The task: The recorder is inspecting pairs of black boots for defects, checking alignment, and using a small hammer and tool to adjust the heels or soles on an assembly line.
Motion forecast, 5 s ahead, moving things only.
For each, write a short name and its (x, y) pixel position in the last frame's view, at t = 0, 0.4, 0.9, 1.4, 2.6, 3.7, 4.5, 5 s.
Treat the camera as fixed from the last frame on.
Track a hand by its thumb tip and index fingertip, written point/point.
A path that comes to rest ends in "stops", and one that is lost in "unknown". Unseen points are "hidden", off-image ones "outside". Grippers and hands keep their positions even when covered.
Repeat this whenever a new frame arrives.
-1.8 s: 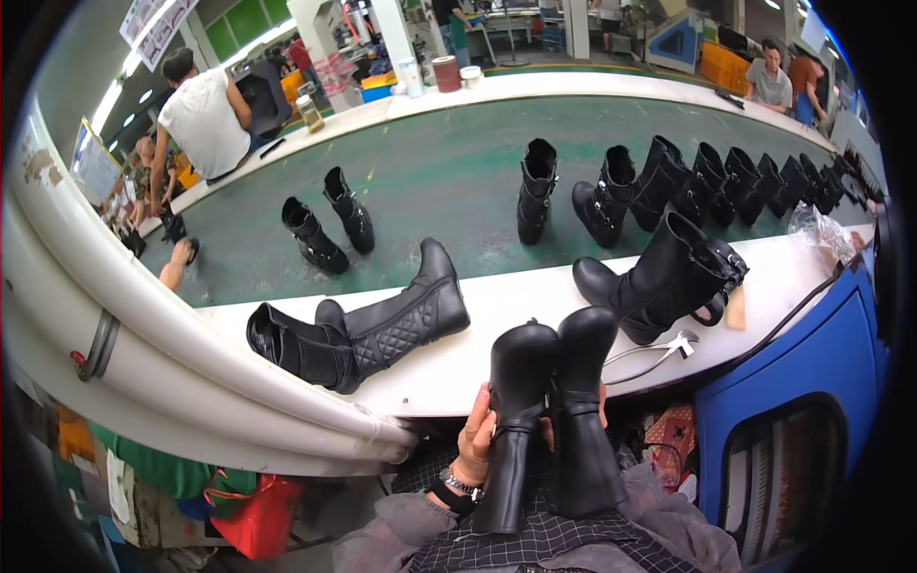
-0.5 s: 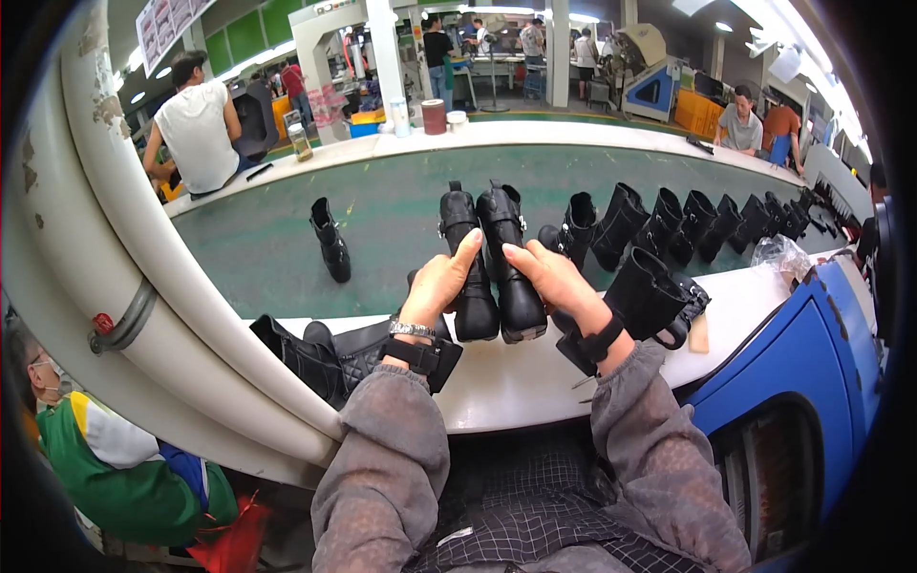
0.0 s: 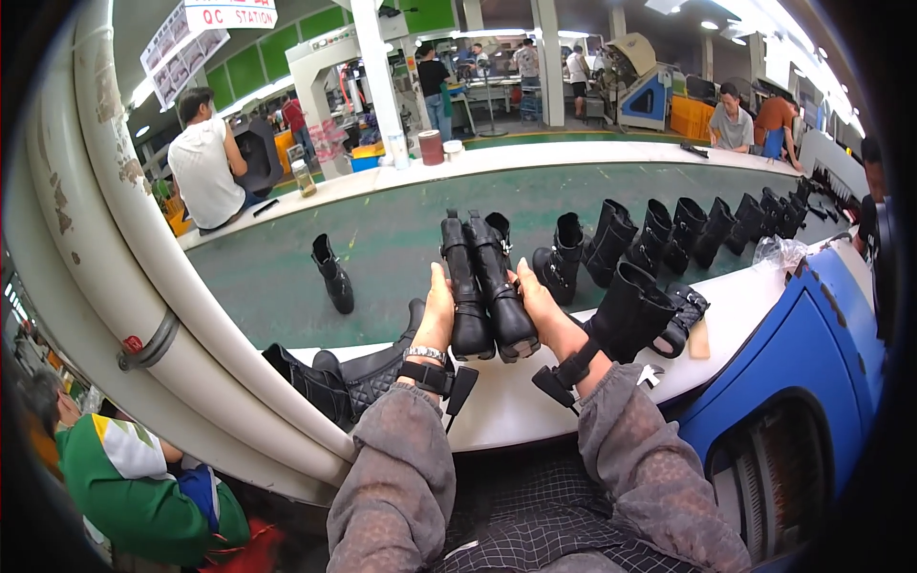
black buckled boot: (466, 286) (464, 290) (494, 343) (374, 240) (366, 287) stops
black buckled boot: (502, 286) (502, 287) (530, 319) (406, 238) (398, 270) stops
black quilted boot: (375, 365) (375, 365) (375, 365) (375, 365) (422, 347) (433, 393) (463, 408) (465, 406)
black quilted boot: (629, 312) (629, 312) (629, 312) (629, 312) (599, 317) (596, 355) (585, 385) (587, 385)
left hand: (429, 256)/(471, 270) (429, 264)/(470, 278) (494, 387)/(475, 366) (431, 404)/(426, 406) (423, 369)/(426, 369) (408, 421)/(427, 409) (456, 419)/(472, 410) (463, 422)/(474, 410)
right hand: (521, 255)/(494, 274) (522, 267)/(503, 275) (506, 330)/(524, 300) (385, 213)/(404, 199) (587, 351)/(598, 325) (572, 390)/(581, 360) (587, 405)/(563, 401) (588, 412)/(565, 406)

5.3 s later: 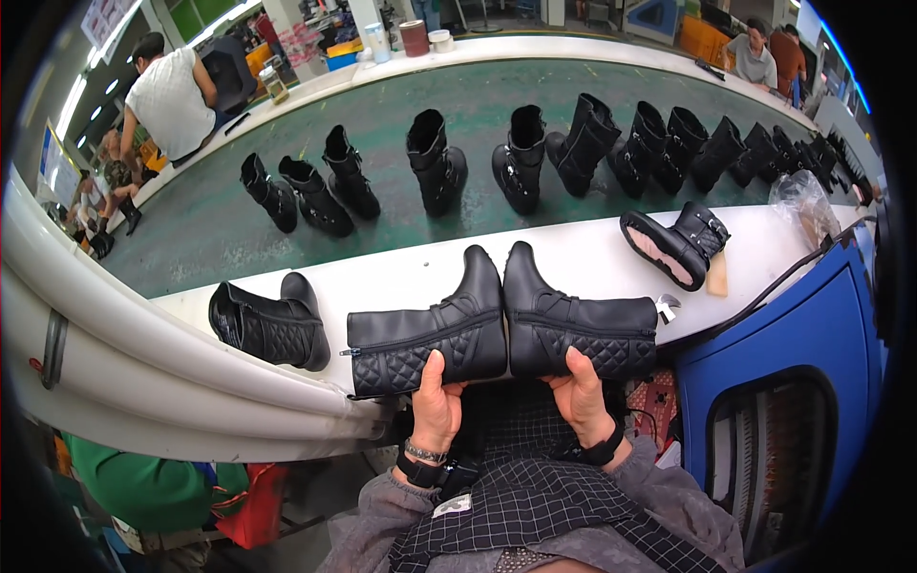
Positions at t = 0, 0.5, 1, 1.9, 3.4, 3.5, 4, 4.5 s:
black quilted boot: (430, 337) (430, 339) (457, 345) (484, 350) (383, 284) stops
black quilted boot: (573, 324) (574, 325) (545, 341) (538, 357) (551, 372) (560, 372) (569, 370) (566, 368)
metal hammer-head pliers: (665, 308) (665, 308) (665, 308) (665, 308) (665, 308) (665, 308) (674, 316) (754, 289)
left hand: (433, 353)/(450, 338) (434, 357)/(451, 342) (488, 386)/(454, 347) (517, 389)/(470, 371) (550, 297)/(541, 278) (575, 299)/(565, 277) (596, 310)/(572, 275) (589, 311)/(570, 279)
right hand: (573, 349)/(549, 338) (570, 352)/(547, 340) (517, 385)/(535, 341) (516, 387)/(554, 363) (599, 359)/(619, 315) (625, 340)/(639, 309) (665, 362)/(677, 316) (704, 336)/(675, 274)

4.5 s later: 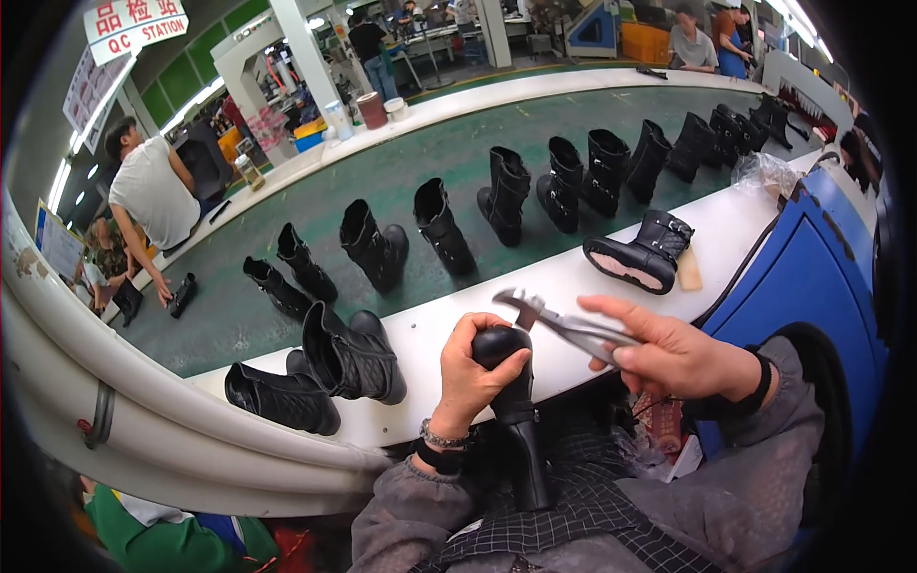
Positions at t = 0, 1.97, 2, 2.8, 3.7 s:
black quilted boot: (516, 408) (539, 409) (539, 408) (551, 409) (540, 403)
metal hammer-head pliers: (566, 327) (585, 245) (594, 293) (603, 291) (619, 246)
left hand: (526, 352)/(503, 327) (563, 363)/(541, 330) (563, 363)/(541, 330) (570, 370)/(551, 334) (553, 366)/(536, 331)
right hand: (635, 354)/(595, 301) (632, 288)/(579, 264) (618, 318)/(570, 296) (633, 306)/(599, 294) (665, 263)/(617, 242)

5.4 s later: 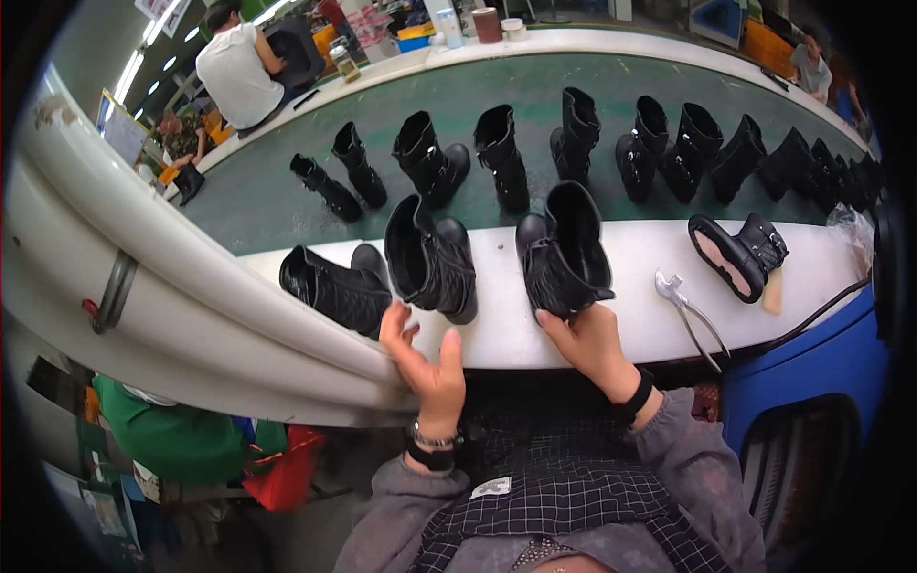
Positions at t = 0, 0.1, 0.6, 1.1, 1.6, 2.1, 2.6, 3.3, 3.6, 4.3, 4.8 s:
black quilted boot: (431, 261) (431, 261) (440, 264) (459, 190) (458, 232) (417, 282) (410, 289) (347, 205) (372, 168) (334, 225) (334, 225)
black quilted boot: (563, 254) (545, 256) (528, 255) (523, 201) (490, 243) (452, 299) (444, 288) (406, 196) (415, 174) (396, 176) (396, 176)
black quilted boot: (430, 159) (430, 159) (430, 159) (430, 159) (430, 159) (430, 159) (407, 167) (489, 177) (486, 179) (469, 173) (461, 339)
black quilted boot: (502, 158) (502, 158) (502, 158) (502, 158) (502, 158) (502, 158) (502, 158) (502, 158) (502, 158) (511, 187) (561, 288)
left hand: (460, 334)/(411, 305) (458, 312)/(411, 283) (487, 301)/(453, 270) (424, 243)/(453, 230) (500, 312)/(451, 270) (488, 325)/(439, 302) (485, 330)/(460, 313) (371, 227)/(339, 229) (385, 176)/(355, 182) (502, 309)/(455, 280) (516, 362)/(481, 325)
right hand: (543, 316)/(557, 297) (530, 318)/(545, 298) (530, 294)/(534, 258) (584, 208)/(528, 232) (551, 251)/(524, 248) (488, 243)/(481, 226) (403, 186)/(408, 156) (512, 167)/(527, 152) (506, 181)/(519, 162) (452, 128)/(477, 138) (519, 436)/(546, 383)

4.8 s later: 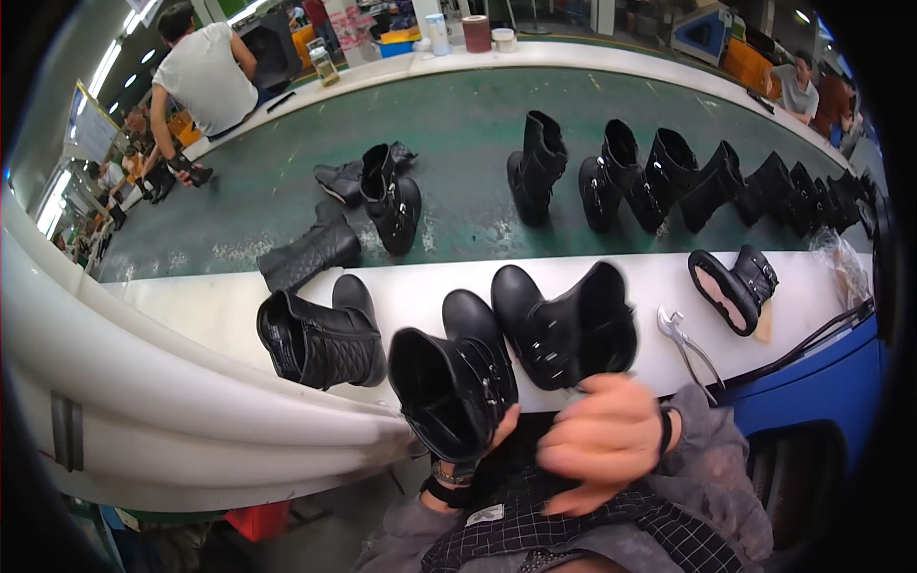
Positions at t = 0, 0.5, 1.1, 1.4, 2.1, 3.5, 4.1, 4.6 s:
black quilted boot: (453, 377) (485, 359) (629, 363) (629, 360) (648, 345) (636, 340) (645, 337) (666, 326)
black quilted boot: (563, 327) (569, 280) (536, 273) (530, 312) (467, 370) (488, 363) (493, 362) (477, 352)
left hand: (515, 402)/(479, 367) (513, 389)/(475, 357) (537, 377)/(494, 324) (552, 363)/(497, 290) (518, 399)/(515, 362) (510, 388)/(511, 357) (515, 393)/(519, 356) (521, 377)/(499, 348)
right hand: (546, 499)/(579, 451) (574, 312)/(591, 284) (610, 248)/(595, 254) (650, 332)/(609, 321) (610, 388)/(622, 355) (636, 383)/(611, 350) (640, 381)/(620, 349) (651, 363)/(657, 329)

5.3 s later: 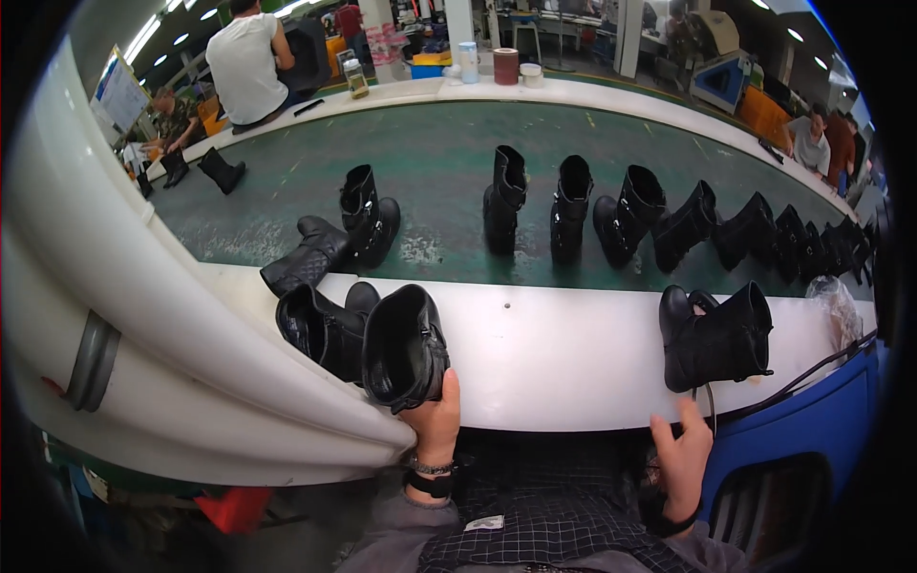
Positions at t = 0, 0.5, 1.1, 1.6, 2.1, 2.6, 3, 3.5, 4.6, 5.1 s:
black quilted boot: (405, 348) (424, 341) (424, 343) (492, 374) (510, 388) (517, 388) (571, 422) (551, 429) (486, 343) (513, 345)
black quilted boot: (503, 201) (503, 201) (585, 283) (640, 370) (637, 381) (640, 382) (632, 412) (585, 430) (584, 425) (626, 434)
left hand: (451, 371)/(417, 352) (462, 373)/(432, 353) (467, 372)/(431, 353) (529, 395)/(515, 376) (527, 412)/(514, 381) (538, 418)/(526, 389) (585, 446)/(570, 409) (590, 458)/(585, 433) (510, 398)/(455, 372) (633, 384)/(612, 351)
right hand: (662, 415)/(674, 403) (502, 218)/(523, 215) (612, 300)/(609, 271) (611, 403)/(624, 368) (638, 404)/(629, 381) (633, 412)/(637, 378) (598, 454)/(617, 407) (573, 445)/(595, 440) (585, 436)/(604, 433) (632, 446)/(643, 423)

